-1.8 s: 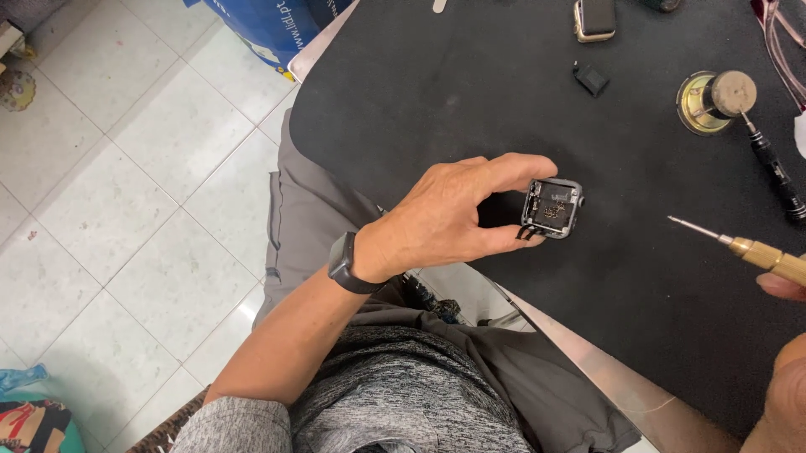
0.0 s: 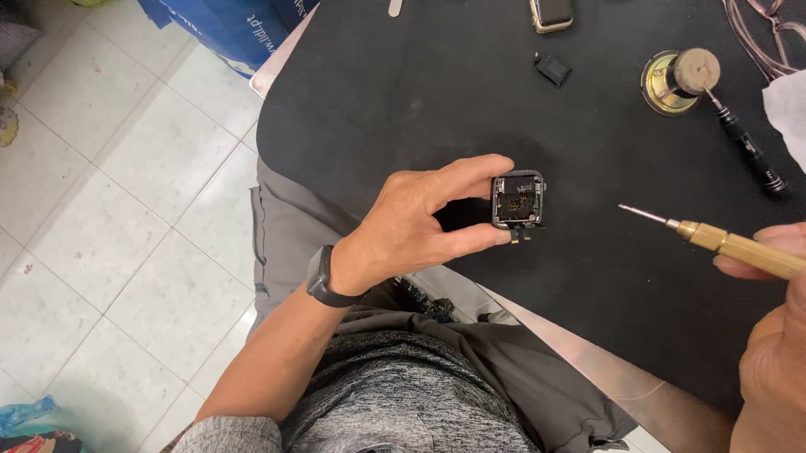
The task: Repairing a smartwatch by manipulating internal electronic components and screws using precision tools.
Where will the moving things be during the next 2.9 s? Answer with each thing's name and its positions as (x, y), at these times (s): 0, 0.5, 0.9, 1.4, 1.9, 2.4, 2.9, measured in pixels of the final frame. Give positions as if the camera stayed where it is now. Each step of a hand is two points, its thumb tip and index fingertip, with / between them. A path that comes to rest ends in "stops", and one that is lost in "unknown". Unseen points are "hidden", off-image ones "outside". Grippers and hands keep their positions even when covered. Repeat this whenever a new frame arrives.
opened smartwatch case: (518, 200) (519, 201) (516, 199) (512, 198) (515, 199) (501, 201) (502, 206)
gold precision screwdriver: (718, 239) (711, 241) (712, 240) (713, 239) (685, 231) (644, 223) (601, 220)
left hand: (505, 236)/(508, 164) (506, 227)/(507, 173) (508, 234)/(500, 166) (507, 233)/(503, 165) (507, 232)/(505, 168) (504, 229)/(489, 168) (499, 232)/(493, 177)
right hand: outside/(737, 262) outside/(750, 253) unknown

